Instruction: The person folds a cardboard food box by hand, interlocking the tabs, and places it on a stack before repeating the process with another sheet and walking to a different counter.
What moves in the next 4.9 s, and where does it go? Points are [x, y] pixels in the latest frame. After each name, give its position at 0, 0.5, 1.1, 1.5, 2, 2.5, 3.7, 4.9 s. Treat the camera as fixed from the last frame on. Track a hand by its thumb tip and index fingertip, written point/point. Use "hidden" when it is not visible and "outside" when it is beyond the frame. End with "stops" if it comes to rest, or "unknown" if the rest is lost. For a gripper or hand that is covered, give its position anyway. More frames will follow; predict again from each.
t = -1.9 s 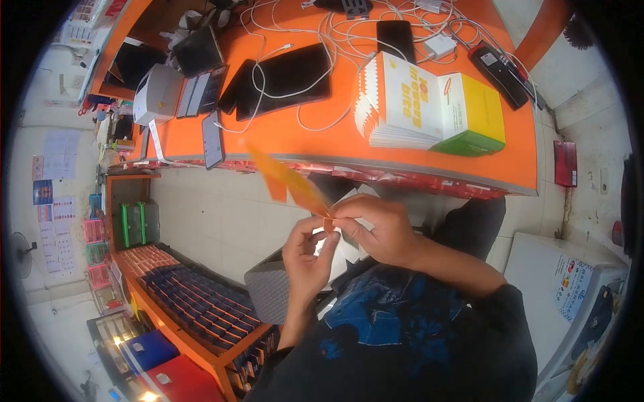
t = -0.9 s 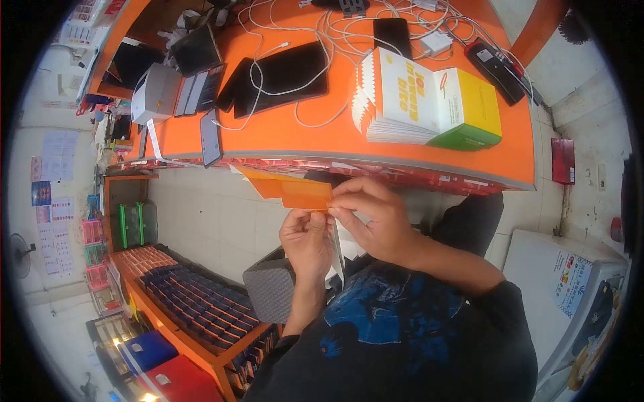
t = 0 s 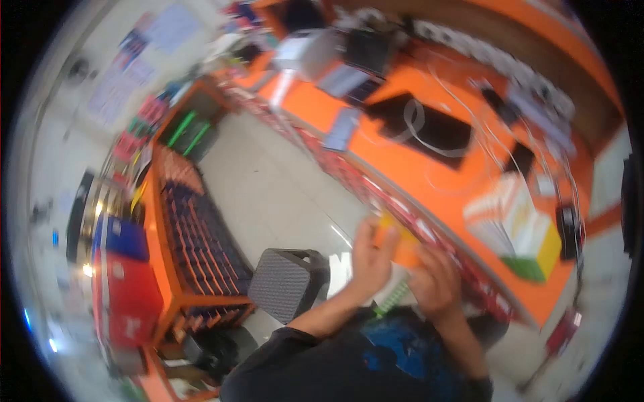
printed yellow, green and orange cardboard food box: [394, 256] [370, 245] [330, 224] [330, 225] [330, 236] [322, 242] [338, 250] [337, 250]
left hand: [393, 230]/[391, 229] [396, 250]/[394, 241] [352, 242]/[349, 233] [353, 241]/[351, 230] [366, 258]/[356, 237] [367, 274]/[368, 264] [373, 255]/[375, 251] [365, 248]/[371, 246]
right hand: [416, 272]/[417, 264] [417, 248]/[415, 239] [361, 245]/[357, 238] [361, 242]/[358, 234] [365, 245]/[363, 239] [363, 254]/[369, 232] [383, 260]/[382, 253] [376, 256]/[377, 248]

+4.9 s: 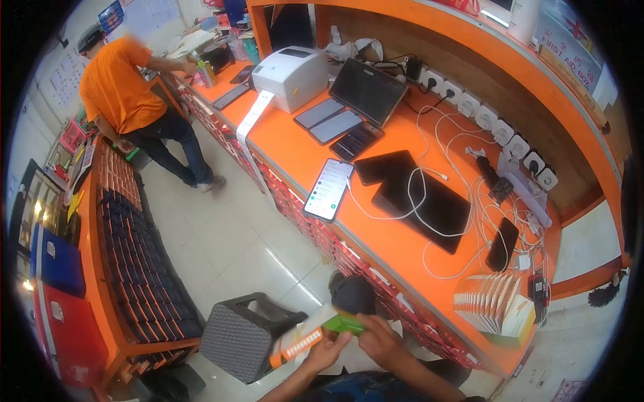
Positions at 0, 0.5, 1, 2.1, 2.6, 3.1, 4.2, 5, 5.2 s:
printed yellow, green and orange cardboard food box: [317, 332] [313, 326] [315, 329] [317, 329] [328, 319] [330, 320] [333, 337] [349, 328] [353, 322]
left hand: [349, 330]/[351, 323] [336, 322]/[341, 321] [329, 317]/[336, 315] [350, 334]/[350, 330] [359, 337]/[357, 330] [323, 331]/[315, 314] [352, 343]/[352, 342] [362, 345]/[365, 334] [364, 349]/[365, 333]
right hand: [362, 339]/[365, 334] [360, 339]/[357, 328] [355, 344]/[353, 336] [360, 336]/[363, 331] [359, 340]/[365, 335] [355, 352]/[370, 314] [374, 346]/[376, 339] [379, 342]/[382, 338] [379, 343]/[383, 339]

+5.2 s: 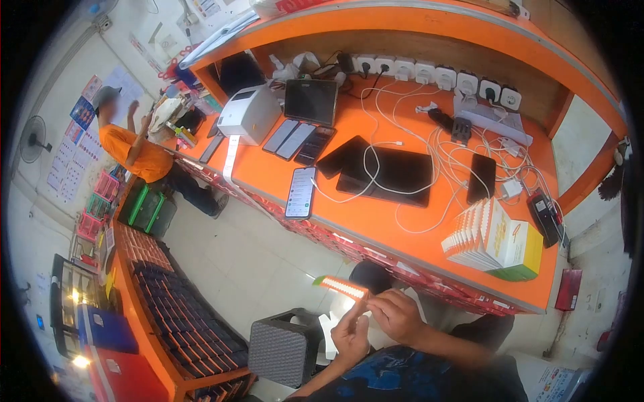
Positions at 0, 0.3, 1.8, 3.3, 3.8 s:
printed yellow, green and orange cardboard food box: [344, 293] [349, 294] [330, 309] [322, 314] [322, 307]
right hand: [371, 306]/[372, 301] [369, 311]/[373, 305] [375, 315]/[373, 309] [365, 316]/[365, 312] [364, 317]/[364, 311]

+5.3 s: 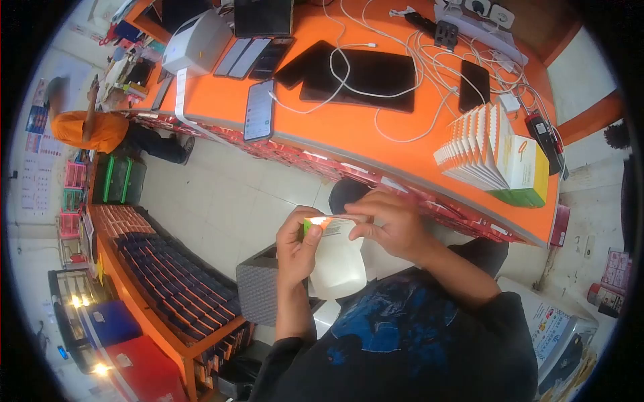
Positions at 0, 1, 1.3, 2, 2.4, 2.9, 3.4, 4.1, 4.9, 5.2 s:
printed yellow, green and orange cardboard food box: [335, 251] [349, 230] [344, 232] [536, 166] [489, 160] [474, 152] [475, 148] [487, 138] [487, 138] hidden
bunch of flat white cardboard box blanks: [374, 263] [374, 263] [374, 263] [374, 263] [374, 263] [374, 263] [374, 263] [369, 251] [549, 157] [523, 159]
left hand: [322, 228]/[326, 220] [344, 211]/[346, 225] [336, 223]/[346, 233] [444, 233]/[434, 186] [480, 219]/[492, 190] [493, 178]/[496, 147] [489, 189]/[486, 144] [332, 261]/[303, 253] [502, 132]/[483, 98] [461, 125]/[419, 96]
right hand: [350, 237]/[351, 209] [380, 192]/[387, 201] [383, 187]/[374, 201] [551, 198]/[556, 185] [513, 183]/[538, 164] [517, 191]/[532, 168] [519, 179]/[530, 153] [411, 247]/[419, 228] [573, 203]/[563, 193] [568, 208]/[559, 193]

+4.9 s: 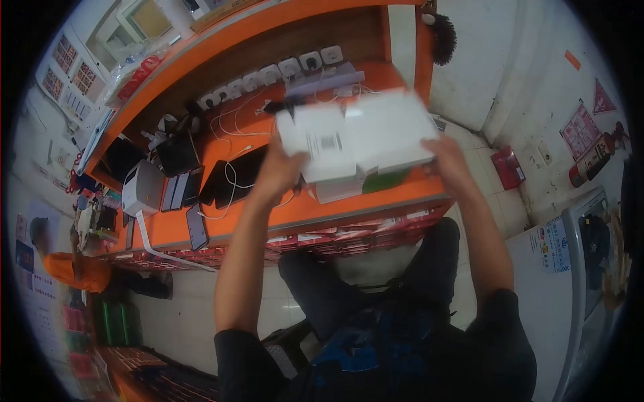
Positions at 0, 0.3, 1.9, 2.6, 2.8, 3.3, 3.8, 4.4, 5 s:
bunch of flat white cardboard box blanks: [357, 136] [345, 153] hidden hidden hidden hidden hidden hidden hidden
left hand: [305, 154]/[293, 143] [290, 170]/[272, 169] outside [237, 376]/[265, 395] [227, 365]/[249, 386] [227, 375]/[243, 384] outside unknown

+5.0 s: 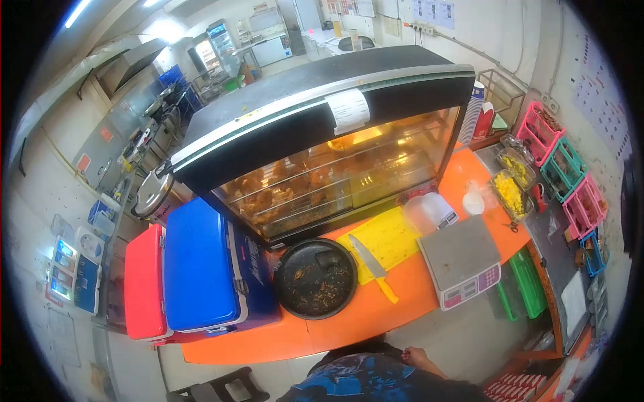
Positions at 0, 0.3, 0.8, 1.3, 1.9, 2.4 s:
right hand: [405, 349]/[402, 352] [412, 346]/[409, 349] [413, 343]/[413, 344] [405, 352]/[409, 353] [407, 373]/[406, 377] outside

